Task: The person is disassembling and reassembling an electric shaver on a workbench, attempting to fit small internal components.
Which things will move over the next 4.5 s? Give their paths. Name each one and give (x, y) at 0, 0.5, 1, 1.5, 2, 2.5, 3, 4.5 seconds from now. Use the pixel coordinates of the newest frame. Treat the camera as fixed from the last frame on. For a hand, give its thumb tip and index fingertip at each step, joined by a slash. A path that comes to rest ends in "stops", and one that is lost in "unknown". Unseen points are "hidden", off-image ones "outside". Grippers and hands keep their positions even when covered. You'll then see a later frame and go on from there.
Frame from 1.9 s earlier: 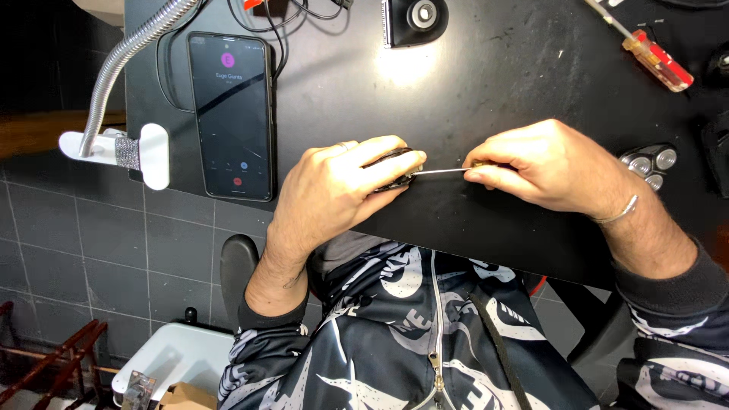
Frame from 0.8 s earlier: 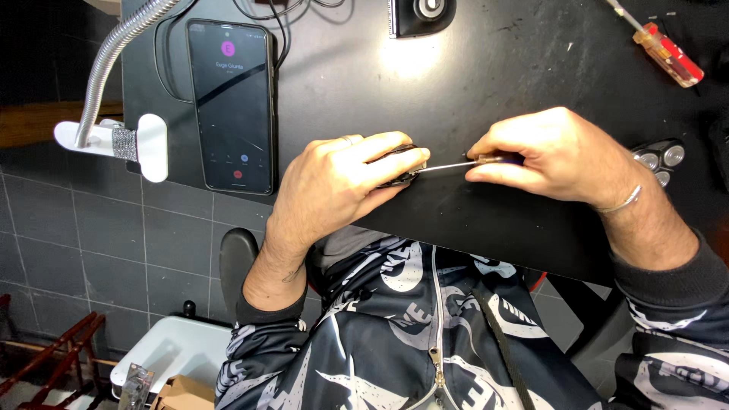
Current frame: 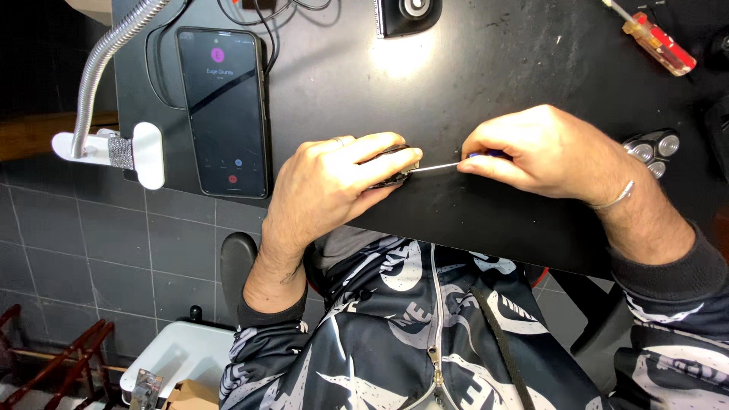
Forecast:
left hand: (399, 175)/(413, 154) (398, 176)/(414, 155) (400, 179)/(414, 134) (402, 177)/(411, 133) (400, 179)/(404, 126) (403, 181)/(404, 130) (401, 180)/(406, 129) (407, 179)/(413, 162)
right hand: (464, 167)/(467, 160) (465, 181)/(473, 157) stops

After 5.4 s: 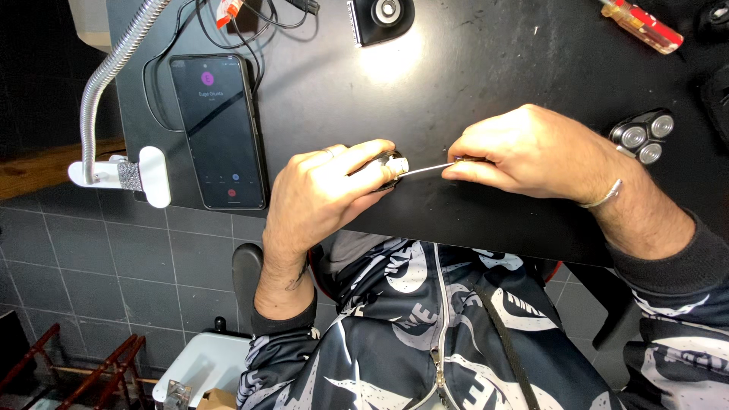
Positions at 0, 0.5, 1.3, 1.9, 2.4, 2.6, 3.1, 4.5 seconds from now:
black electric shaver body: (379, 172) (379, 170) (405, 208) (397, 207) (396, 200) (397, 199) (402, 191) (417, 216)
blue-handled screwdriver: (457, 163) (460, 166) (457, 199) (449, 200) (455, 202) (459, 197) (456, 182) (471, 207)
left hand: (394, 184)/(395, 168) (388, 174)/(397, 163) (411, 214)/(405, 182) (418, 210)/(394, 183) (423, 218)/(378, 170) (426, 218)/(384, 170) (399, 209)/(401, 156) (421, 226)/(411, 193)
right hand: (448, 176)/(456, 162) (447, 188)/(457, 169) (416, 211)/(429, 185) (409, 230)/(423, 182) (414, 221)/(431, 176) (414, 219)/(431, 170) (415, 206)/(432, 157) (436, 218)/(429, 190)

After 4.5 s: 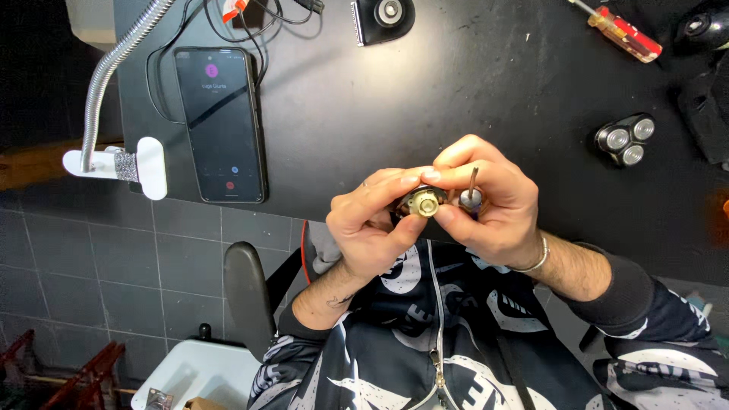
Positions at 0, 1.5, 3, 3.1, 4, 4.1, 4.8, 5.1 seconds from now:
black electric shaver body: (418, 204) (413, 182) (399, 179) (399, 179) (407, 179) (413, 183) (412, 201) (414, 201)
blue-handled screwdriver: (470, 196) (466, 160) (501, 124) stops
left hand: (422, 214)/(413, 181) (415, 192)/(428, 180) (409, 184)/(418, 170) (408, 187)/(420, 169) (407, 193)/(427, 169) (411, 196)/(431, 166) (441, 203)/(434, 162) (442, 205)/(437, 165)
right hand: (437, 206)/(430, 178) (447, 181)/(436, 164) (530, 33)/(527, 26) (526, 34)/(525, 28) (489, 114)/(493, 123) (464, 142)/(472, 157) (435, 195)/(434, 198) (438, 193)/(435, 197)

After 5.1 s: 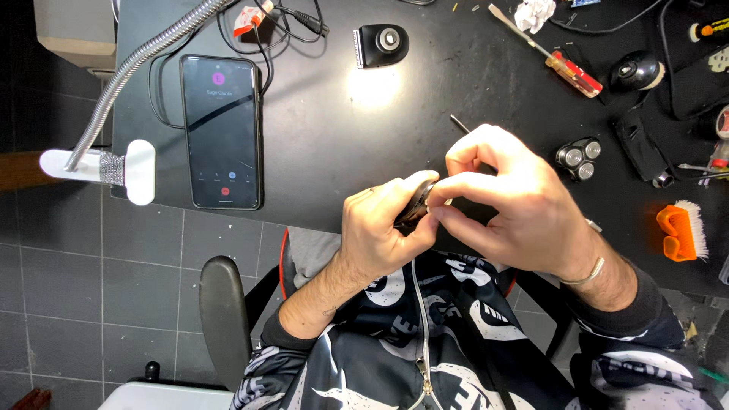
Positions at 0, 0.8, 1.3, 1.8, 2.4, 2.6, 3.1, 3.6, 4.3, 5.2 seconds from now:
black electric shaver body: (413, 206) (420, 202) (421, 198) (405, 190) (389, 185) (389, 182) (381, 193) stops
blue-handled screwdriver: (472, 136) (472, 136) (472, 136) (472, 136) (487, 152) (494, 147) (487, 177) (460, 197) stops
left hand: (437, 211)/(432, 176) (438, 202)/(429, 169) (434, 197)/(426, 167) (415, 194)/(411, 159) (419, 196)/(387, 161) (414, 190)/(388, 158) (422, 199)/(375, 181) (410, 197)/(376, 185) (410, 198)/(372, 188) (417, 194)/(374, 193)
right hand: (437, 197)/(435, 201) (440, 193)/(448, 196) (435, 193)/(441, 195) (470, 158)/(478, 138) (487, 167)/(493, 148) (496, 157)/(499, 147) (484, 185)/(481, 167) (456, 204)/(457, 190) (452, 205)/(455, 189) (459, 206)/(456, 185)

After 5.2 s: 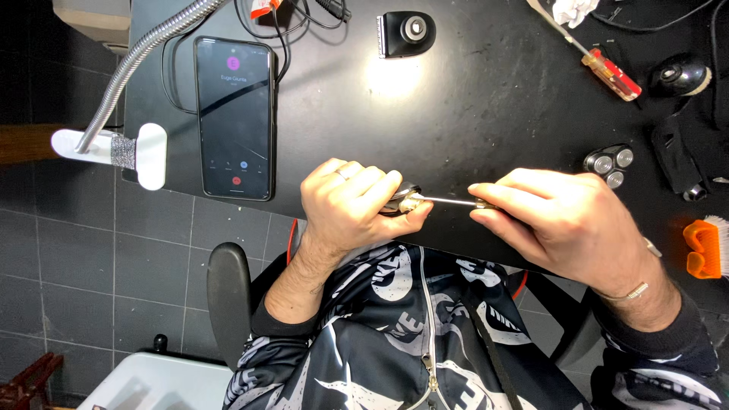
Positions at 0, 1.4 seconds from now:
right hand: (477, 213)/(475, 190) (468, 220)/(490, 200)

